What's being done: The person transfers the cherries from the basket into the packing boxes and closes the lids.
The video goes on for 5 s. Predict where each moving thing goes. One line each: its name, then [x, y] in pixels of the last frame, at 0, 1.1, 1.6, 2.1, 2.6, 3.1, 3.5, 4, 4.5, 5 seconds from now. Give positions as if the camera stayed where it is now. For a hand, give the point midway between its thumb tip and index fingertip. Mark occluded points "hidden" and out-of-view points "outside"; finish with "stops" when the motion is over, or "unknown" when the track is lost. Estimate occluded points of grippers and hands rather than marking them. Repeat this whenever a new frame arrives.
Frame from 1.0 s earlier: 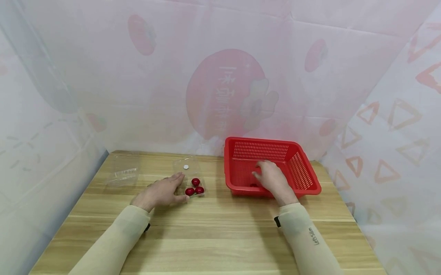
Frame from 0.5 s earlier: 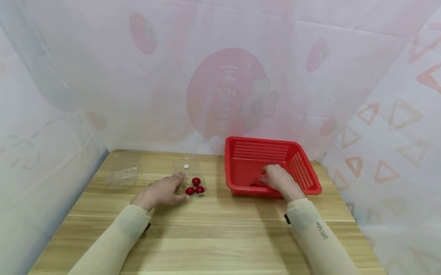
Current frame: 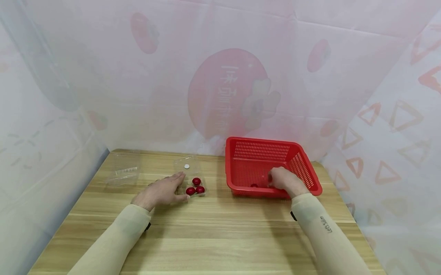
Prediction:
red cherry: hidden hidden hidden [265, 176] [257, 171] [248, 167] [242, 164] [234, 162] [224, 164] [210, 169]

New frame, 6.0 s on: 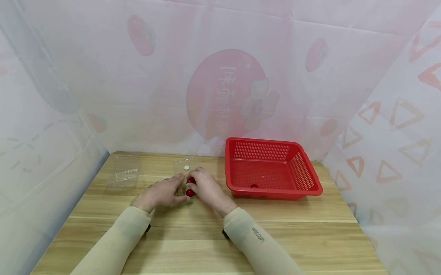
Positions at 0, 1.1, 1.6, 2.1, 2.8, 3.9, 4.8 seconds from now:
clear plastic clamshell box with round sticker: [188, 180] [188, 183] [184, 188] stops
red cherry: [192, 181] [184, 186] [180, 191] stops
left hand: [183, 186] [182, 189] [174, 194] [172, 183] [163, 167] [161, 160] [173, 174]
right hand: [182, 181] [184, 186] [188, 196] stops

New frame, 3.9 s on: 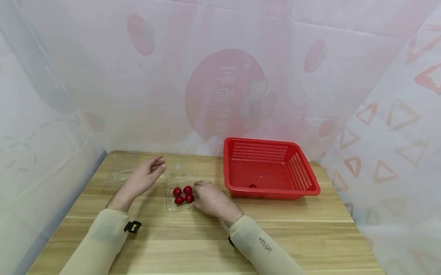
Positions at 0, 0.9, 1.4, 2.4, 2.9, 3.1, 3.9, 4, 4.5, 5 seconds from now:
left hand: [160, 160] [172, 174] [177, 184] [177, 197] [178, 197] [178, 197] [170, 191] [170, 191] [167, 189] [166, 187]
right hand: [187, 199] [188, 198] [192, 194] [191, 193] [191, 192] [190, 191] [192, 189] stops

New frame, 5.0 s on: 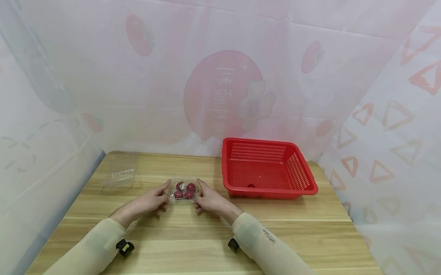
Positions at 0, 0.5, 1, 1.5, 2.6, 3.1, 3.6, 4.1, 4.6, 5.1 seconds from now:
clear plastic clamshell box with round sticker: [183, 191] [183, 190] [184, 190] [185, 189] [186, 189] [186, 187] [181, 183] [171, 172] [163, 163] [159, 158]
red cherry: [179, 186] [179, 185] [180, 185] [182, 184] [181, 185] [181, 184] [176, 179] [166, 169] [158, 161] [154, 157]
left hand: [164, 188] [164, 186] [165, 188] [167, 189] [172, 187] [184, 198] [180, 193] [173, 183] [164, 172] [161, 167]

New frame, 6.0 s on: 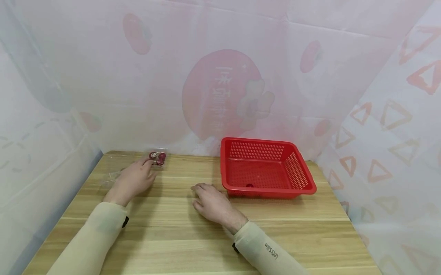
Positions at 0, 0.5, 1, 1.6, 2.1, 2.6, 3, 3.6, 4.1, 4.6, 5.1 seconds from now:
clear plastic clamshell box: [114, 173] [114, 173] [117, 168] [119, 167] [131, 166] [149, 170] [159, 175] [172, 180] [177, 182] stops
left hand: [149, 166] [131, 173] [122, 178] [122, 182] [133, 181] [153, 186] [160, 193] [172, 195] [180, 193] [165, 183] [167, 192]

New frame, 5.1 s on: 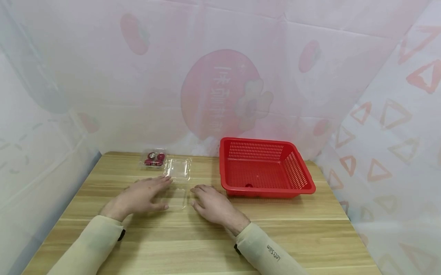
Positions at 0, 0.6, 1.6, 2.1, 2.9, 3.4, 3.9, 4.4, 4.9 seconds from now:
right hand: [187, 195] [187, 190] [226, 169] [242, 168] [236, 171] [239, 176] [249, 188] [251, 187] [246, 181]

